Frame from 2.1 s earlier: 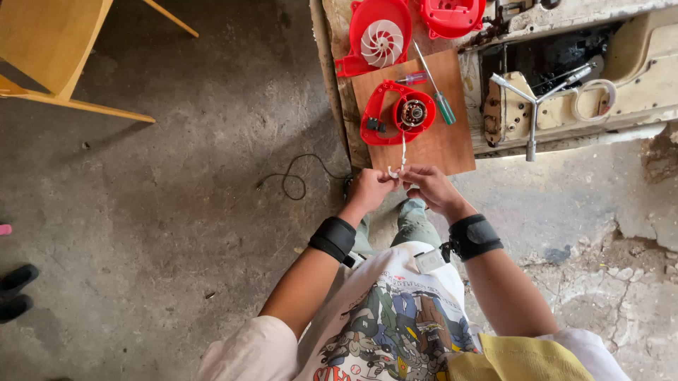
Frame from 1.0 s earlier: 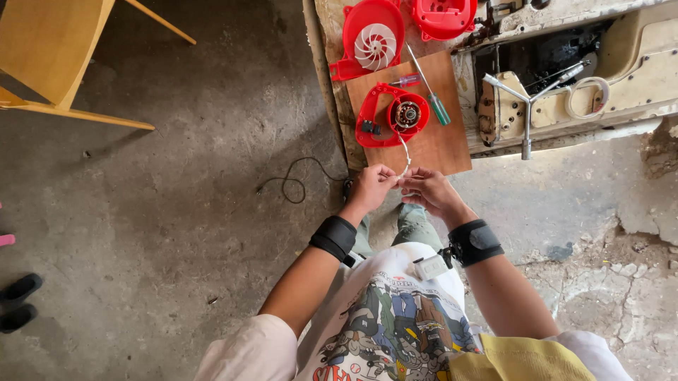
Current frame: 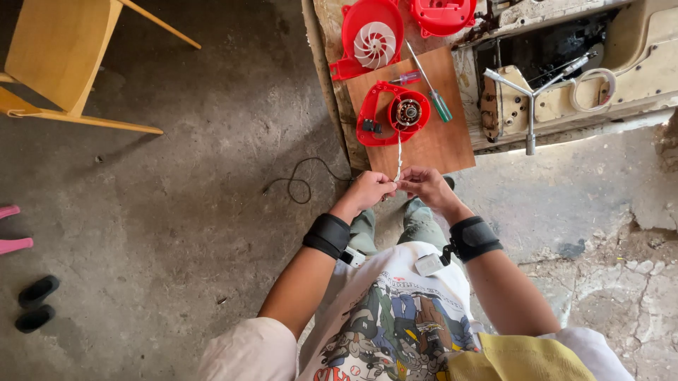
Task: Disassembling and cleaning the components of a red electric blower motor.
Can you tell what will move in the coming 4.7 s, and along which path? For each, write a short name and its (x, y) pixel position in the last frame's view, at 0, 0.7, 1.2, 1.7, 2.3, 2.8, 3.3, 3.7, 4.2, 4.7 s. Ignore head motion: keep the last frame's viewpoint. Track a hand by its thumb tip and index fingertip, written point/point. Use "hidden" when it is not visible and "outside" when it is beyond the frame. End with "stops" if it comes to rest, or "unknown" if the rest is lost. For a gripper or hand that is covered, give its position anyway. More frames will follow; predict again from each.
left hand: (395, 185)/(393, 191) (387, 183)/(388, 185) (389, 184)/(385, 181) (392, 184)/(380, 175) (397, 183)/(383, 172) (391, 180)/(380, 169) (390, 174)/(391, 173) (389, 172)/(392, 177) stops
right hand: (399, 184)/(397, 183) (392, 186)/(393, 184) (394, 179)/(393, 180) (396, 179)/(392, 181) (391, 168)/(402, 182) (393, 176)/(390, 179) (400, 177)/(396, 180) (397, 175)/(396, 180) stops

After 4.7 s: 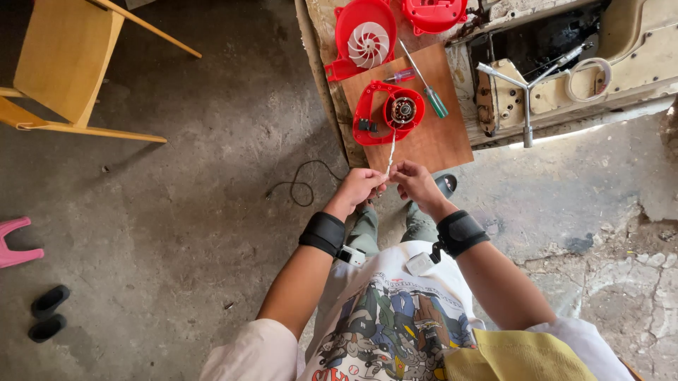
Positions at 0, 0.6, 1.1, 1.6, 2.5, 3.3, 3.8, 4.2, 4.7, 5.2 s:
red blower housing with motor: (389, 112) (389, 112) (389, 112) (389, 112) (389, 112) (389, 112) (416, 124) (431, 120) (431, 110) (413, 119)
twisted white motor wire: (391, 156) (388, 154) (388, 153) (389, 151) (382, 146) (386, 150) (401, 164) (408, 157) (404, 144) (398, 148)
left hand: (385, 176)/(386, 182) (379, 175)/(377, 173) (374, 170)/(377, 175) (384, 170)/(383, 175) (378, 167)/(374, 170) (373, 176)/(374, 173) (389, 189)/(389, 185) (386, 174)/(385, 169) (389, 161)/(386, 160) (381, 162)/(379, 159)
right hand: (391, 173)/(390, 174) (399, 173)/(395, 175) (386, 175)/(381, 173) (387, 172)/(385, 170) (410, 152)/(404, 160) (450, 138)/(447, 139) (435, 105)/(435, 99) (454, 122)/(454, 108) (468, 131)/(469, 104) (450, 138)/(464, 100)

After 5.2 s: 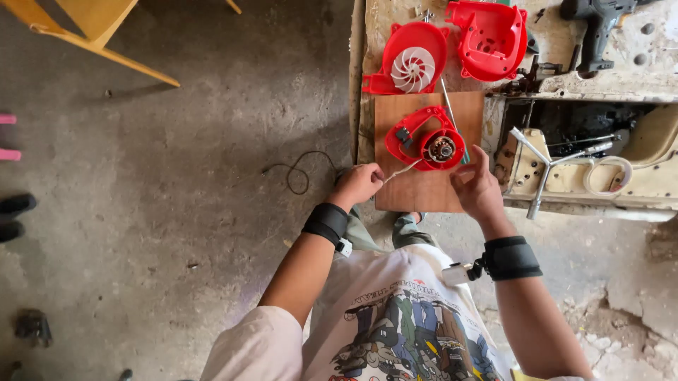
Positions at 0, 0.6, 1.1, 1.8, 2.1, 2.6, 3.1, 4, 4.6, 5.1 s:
twisted white motor wire: (400, 171) (391, 184) (391, 184) (391, 184) (391, 184) (391, 184) (391, 184) (391, 184) (391, 184) hidden
left hand: (380, 179)/(379, 176) (351, 167)/(350, 164) (297, 171)/(296, 170) (353, 175)/(350, 166) (363, 187)/(360, 182) (336, 161)/(326, 173) (333, 114)/(336, 114) (351, 118)/(332, 124) (379, 133)/(377, 114) (442, 165)/(452, 111)
right hand: (452, 178)/(476, 147) (447, 201)/(469, 184) (458, 199)/(477, 183) (554, 187)/(559, 174) (574, 189)/(574, 176) (549, 184)/(548, 175) (491, 193)/(493, 187) (477, 203)/(482, 203) (535, 205)/(538, 204) (488, 177)/(485, 169)

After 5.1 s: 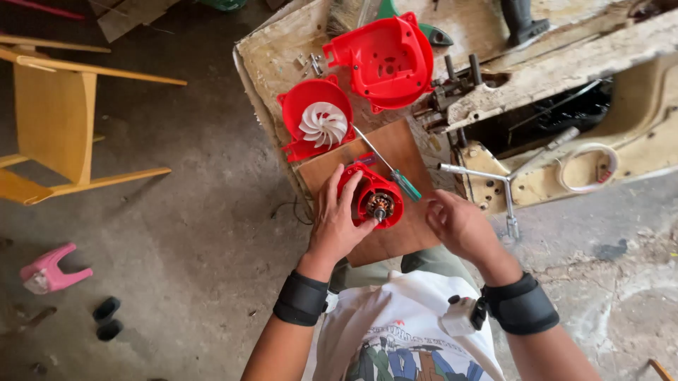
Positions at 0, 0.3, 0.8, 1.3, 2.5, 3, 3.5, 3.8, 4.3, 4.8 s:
red blower housing with motor: (367, 198) (368, 198) (377, 194) (375, 195) (368, 180) (371, 175) (376, 174) (377, 172) (359, 166) (364, 170)
small purple-handled screwdriver: (366, 159) (366, 159) (392, 152) (434, 187) (411, 198) (406, 200) (411, 207) (416, 203) (402, 194) (401, 188)
left hand: (373, 220)/(356, 168) (374, 220)/(358, 171) (369, 223)/(345, 181) (368, 236)/(350, 197) (382, 231)/(369, 195) (383, 230)/(373, 189) (387, 223)/(378, 183) (392, 231)/(379, 185) (383, 220)/(354, 182) (379, 227)/(362, 189)
right hand: (428, 214)/(425, 203) (388, 176)/(385, 169) (371, 170)/(374, 153) (417, 215)/(426, 193) (396, 229)/(404, 218) (386, 229)/(396, 221) (386, 235)/(400, 229) (394, 234)/(402, 221) (378, 227)/(385, 215) (375, 221)/(386, 207)

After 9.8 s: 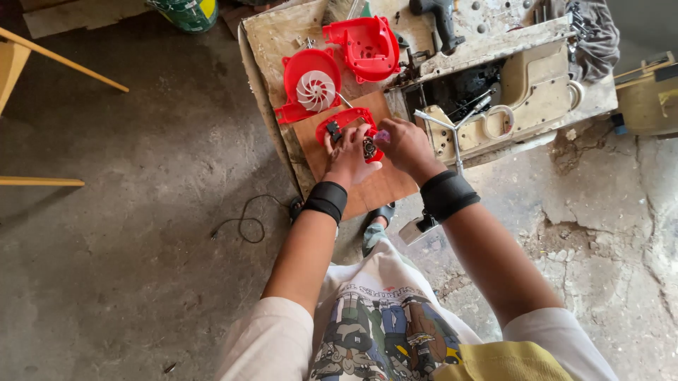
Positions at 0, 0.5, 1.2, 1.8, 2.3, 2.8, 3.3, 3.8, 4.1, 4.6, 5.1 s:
small purple-handled screwdriver: (381, 138) (384, 140) (379, 138) (379, 138) (394, 133) (391, 139) (386, 137) (391, 135) (388, 140) (392, 140) (395, 136)
right hand: (375, 141)/(380, 133) (382, 141)/(385, 134) (375, 141)/(377, 135) (384, 142)/(375, 137) (386, 138)/(395, 130) (382, 140)/(394, 135) (386, 142)/(383, 137) (383, 138)/(392, 134) (376, 141)/(394, 143) stops

